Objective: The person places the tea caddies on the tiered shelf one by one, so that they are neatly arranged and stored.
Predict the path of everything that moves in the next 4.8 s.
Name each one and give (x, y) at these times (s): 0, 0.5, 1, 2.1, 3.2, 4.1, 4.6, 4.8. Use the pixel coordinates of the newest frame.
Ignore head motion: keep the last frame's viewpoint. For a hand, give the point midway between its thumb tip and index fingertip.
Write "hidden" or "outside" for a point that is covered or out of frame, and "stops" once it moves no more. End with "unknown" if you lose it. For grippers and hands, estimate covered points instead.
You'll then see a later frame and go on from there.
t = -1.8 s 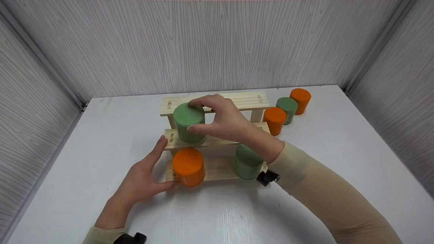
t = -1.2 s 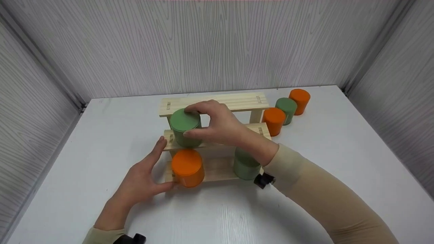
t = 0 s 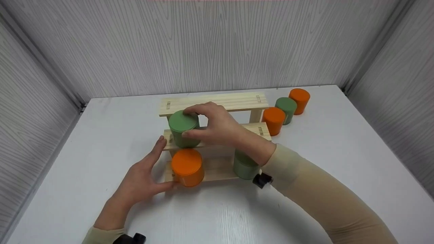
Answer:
orange tea caddy: (273, 121) (273, 121) (273, 121) (273, 121) (272, 121) (274, 124) (280, 128) (281, 129)
right hand: (181, 121) (183, 119) (217, 95) (278, 94) (272, 110) (272, 115) (278, 119) (280, 120)

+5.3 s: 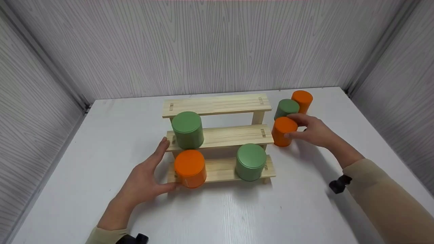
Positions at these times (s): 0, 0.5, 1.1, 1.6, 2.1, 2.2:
orange tea caddy: (284, 131) (286, 133) (298, 126) (306, 120) (291, 115) (286, 115)
right hand: (282, 123) (284, 124) (296, 115) (306, 109) (292, 104) (287, 104)

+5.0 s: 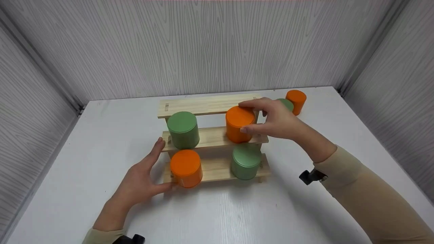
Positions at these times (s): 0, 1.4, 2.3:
right hand: (238, 115) (238, 116) (253, 98)

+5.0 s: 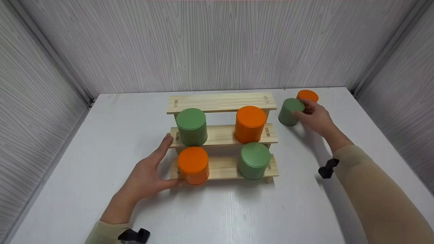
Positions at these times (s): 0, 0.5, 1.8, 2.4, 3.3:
green tea caddy: (291, 112) (291, 111) (294, 119) (303, 112) (300, 77)
right hand: (293, 102) (292, 102) (294, 110) (303, 101) (303, 63)

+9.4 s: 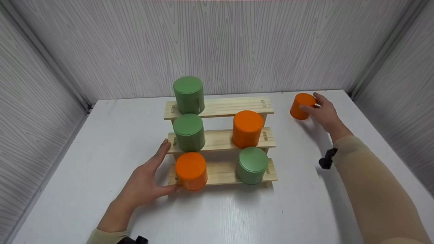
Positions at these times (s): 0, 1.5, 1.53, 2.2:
orange tea caddy: (302, 106) (311, 104) (311, 104) (309, 90)
right hand: (305, 96) (312, 93) (312, 92) (313, 78)

